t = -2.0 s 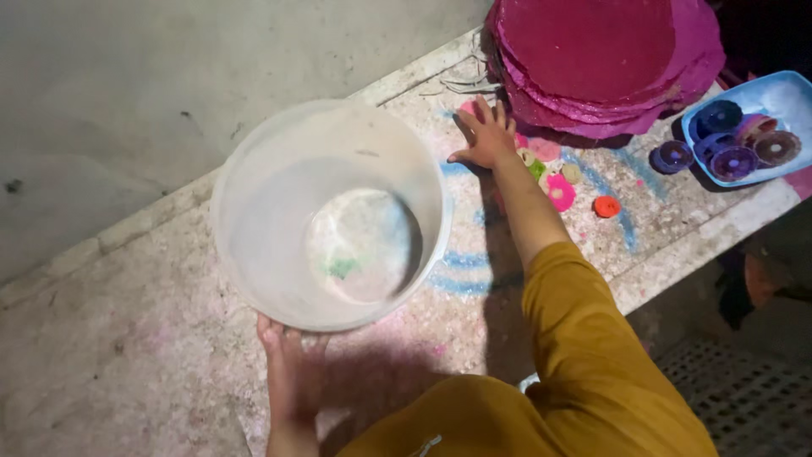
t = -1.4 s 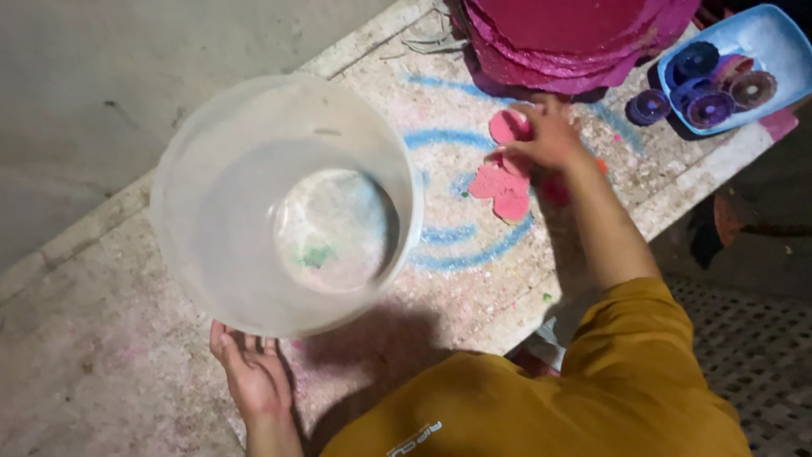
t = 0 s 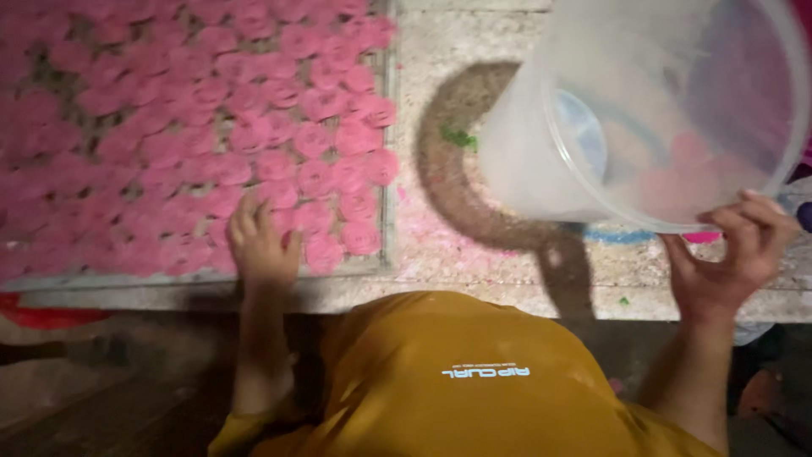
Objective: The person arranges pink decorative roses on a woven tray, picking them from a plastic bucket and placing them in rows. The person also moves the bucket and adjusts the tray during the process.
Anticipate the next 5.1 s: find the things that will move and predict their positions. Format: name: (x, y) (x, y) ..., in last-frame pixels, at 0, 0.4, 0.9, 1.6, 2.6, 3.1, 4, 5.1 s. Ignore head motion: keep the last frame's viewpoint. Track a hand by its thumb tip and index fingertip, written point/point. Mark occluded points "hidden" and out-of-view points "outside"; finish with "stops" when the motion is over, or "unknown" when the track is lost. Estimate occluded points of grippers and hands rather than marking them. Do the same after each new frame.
translucent plastic bucket: (641, 114) (589, 127) (611, 157) (630, 124) (718, 93) stops
woven bamboo tray: (171, 133) (185, 137) (230, 120) (275, 108) stops
bunch of pink roses 1: hidden hidden hidden hidden (525, 131) (542, 155) (514, 162) (538, 114)
left hand: (297, 232)/(267, 200) (331, 246)/(305, 207) (321, 245)/(326, 206) (324, 200)/(330, 184) (433, 152)/(439, 124) (447, 208)/(465, 166) (376, 129)/(385, 121) (428, 107)/(445, 76)
right hand: (657, 222)/(703, 222) (622, 233)/(667, 227) (642, 240)/(643, 231) (656, 169)/(698, 161) (488, 153)/(500, 126) (508, 167)/(526, 149) (515, 164)/(535, 142) (547, 130)/(602, 98)

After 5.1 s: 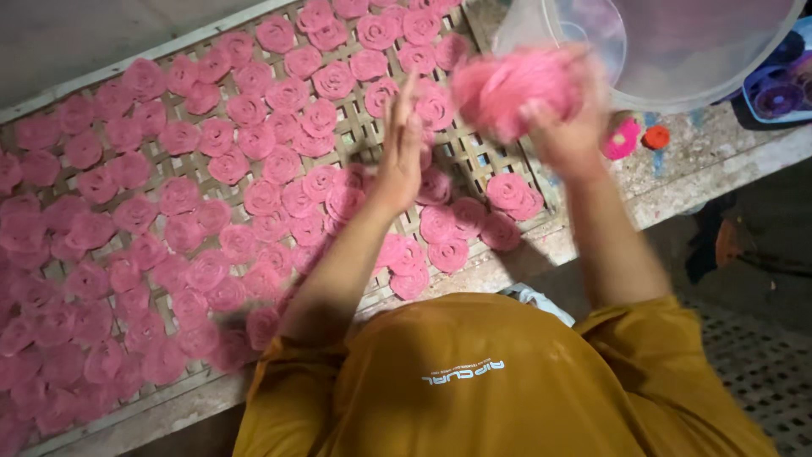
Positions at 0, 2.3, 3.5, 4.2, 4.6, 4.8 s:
bunch of pink roses 1: (520, 89) (572, 83) (572, 83) hidden hidden hidden
bunch of pink roses 2: hidden (390, 194) (464, 177) (590, 69) stops
bunch of pink roses 3: hidden (408, 104) (408, 104) (446, 98) (429, 85) (416, 85)
left hand: (413, 128)/(411, 94) (400, 210)/(400, 178) (452, 187)/(452, 141) (449, 112)/(433, 63) (426, 94)/(414, 76) (412, 89)/(400, 71)

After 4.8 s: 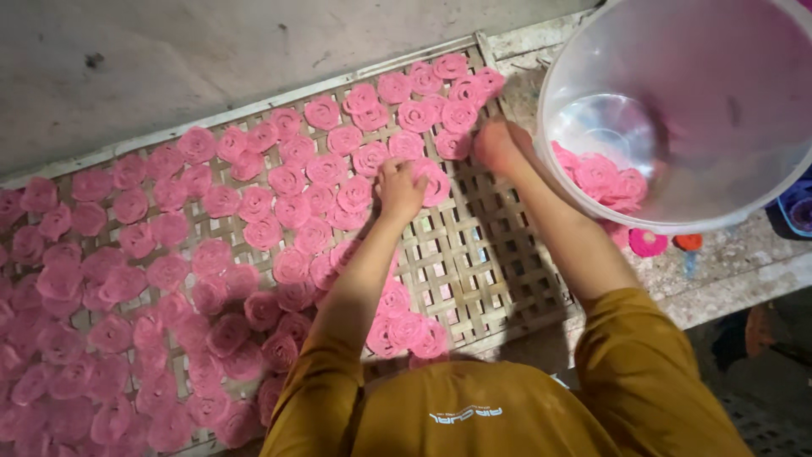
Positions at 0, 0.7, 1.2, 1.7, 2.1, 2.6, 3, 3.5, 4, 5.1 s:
bunch of pink roses 3: (429, 182) (451, 198) (624, 130) (570, 190) (570, 190) (570, 190) (570, 190) (570, 190) hidden hidden
bunch of pink roses 4: hidden hidden (432, 164) (432, 164) (450, 135) (470, 158) (413, 180) (426, 193) (516, 191) hidden
bunch of pink roses 5: hidden hidden hidden hidden hidden hidden hidden hidden (341, 291) (384, 282)
left hand: (425, 181)/(414, 163) (437, 194)/(435, 169) (392, 193)/(377, 151) (358, 210)/(370, 191) (363, 181)/(356, 169) (381, 172)/(369, 144) (378, 180)/(372, 172) (398, 176)/(405, 158) (333, 306)/(311, 262) (329, 276)/(310, 250)
right hand: (485, 152)/(490, 148) (468, 197)/(467, 170) (621, 132)/(644, 103) (470, 188)/(468, 147) (463, 159)/(460, 145) (466, 155)/(473, 143) (430, 183)/(433, 170) (445, 199)/(455, 160) (533, 181)/(531, 151) (385, 283)/(384, 262)

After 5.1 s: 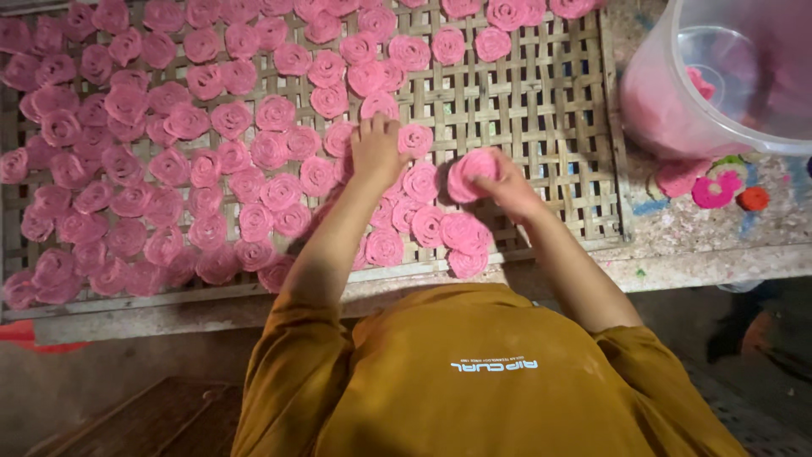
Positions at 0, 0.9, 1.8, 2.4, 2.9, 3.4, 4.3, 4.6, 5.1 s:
bunch of pink roses 5: (475, 175) (671, 42) (703, 67) (703, 67) hidden hidden hidden hidden hidden
bunch of pink roses 6: hidden (418, 210) (426, 211) (494, 196) (479, 176) (700, 76) hidden hidden hidden
bunch of pink roses 7: hidden hidden hidden hidden (322, 144) (322, 144) (350, 104) (368, 101) (483, 74)
left hand: (410, 157)/(398, 122) (415, 135)/(409, 88) (385, 178)/(389, 137) (403, 197)/(401, 175) (466, 163)/(457, 120) (458, 287)/(471, 224) (320, 153)/(305, 135) (330, 142)/(315, 123) (394, 104)/(401, 81)
right hand: (469, 179)/(472, 158) (686, 47)/(682, 34) (422, 220)/(401, 169) (496, 186)/(497, 171) (500, 172)/(501, 160) (712, 71)/(734, 53) (363, 113)/(363, 102) (379, 107)/(381, 89) (493, 98)/(493, 67)

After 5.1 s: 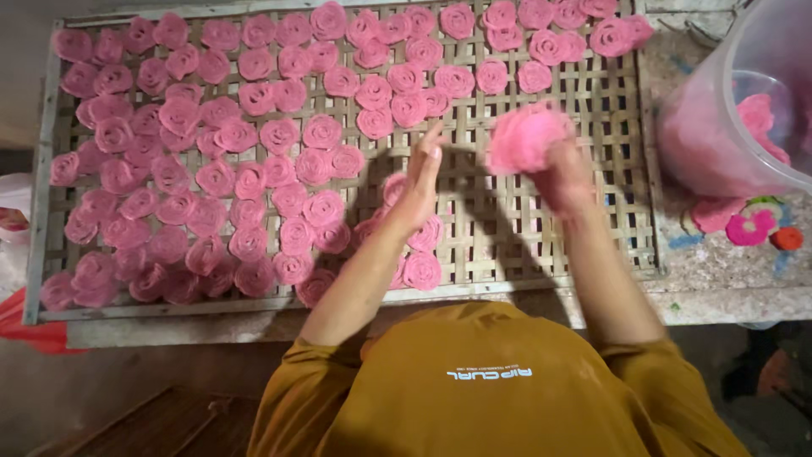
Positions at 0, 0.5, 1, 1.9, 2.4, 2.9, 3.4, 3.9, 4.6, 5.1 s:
bunch of pink roses 8: (330, 150) (322, 148) (306, 144) (522, 180) outside outside outside outside hidden hidden
bunch of pink roses 9: (618, 34) (618, 34) (618, 34) (618, 34) (618, 34) (618, 34) (702, 4) outside outside outside
left hand: (430, 152)/(436, 130) (353, 178)/(315, 127) (318, 161)/(295, 137) (504, 176)/(505, 156) (771, 92)/(751, 32) (586, 50)/(586, 13) (606, 38)/outside (599, 5)/outside outside (546, 25)/(559, 9)

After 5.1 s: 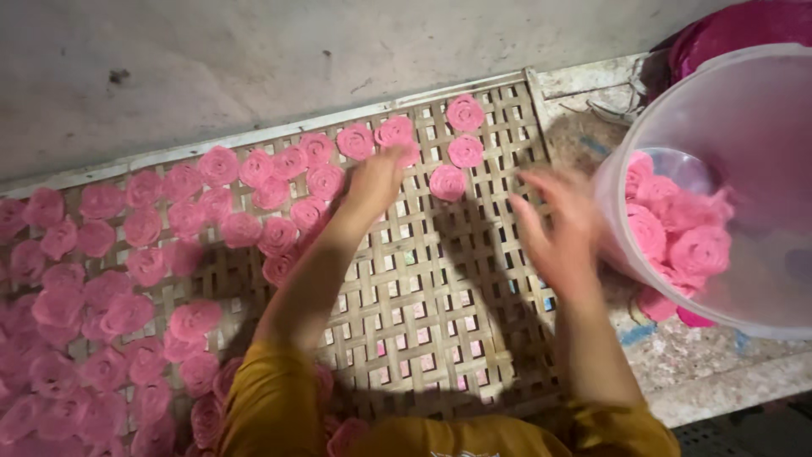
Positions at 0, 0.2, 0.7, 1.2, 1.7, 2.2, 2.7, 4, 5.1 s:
bunch of pink roses 10: (466, 151) (463, 147) (457, 119) (500, 195) (712, 228) (700, 226) hidden hidden hidden
bunch of pink roses 11: (447, 183) (447, 183) (447, 183) (447, 183) (447, 183) (455, 178) (368, 142) (719, 301) hidden
bunch of pink roses 12: hidden hidden hidden hidden hidden hidden (336, 228) (336, 228) (401, 258)
left hand: (398, 167)/(406, 150) (402, 139)/(406, 108) (387, 128)/(393, 116) (485, 228)/(484, 155) (374, 218)/(352, 166) (385, 216)/(362, 175) (308, 188)/(263, 153) (299, 384)/(264, 348) (324, 378)/(322, 360)
right hand: (528, 199)/(539, 180) (459, 151)/(476, 123) (456, 127)/(478, 102) (524, 212)/(514, 167) (694, 238)/(738, 208) (447, 178)/(460, 155) (371, 142)/(373, 126) (622, 275)/(673, 239) (381, 289)/(363, 270)

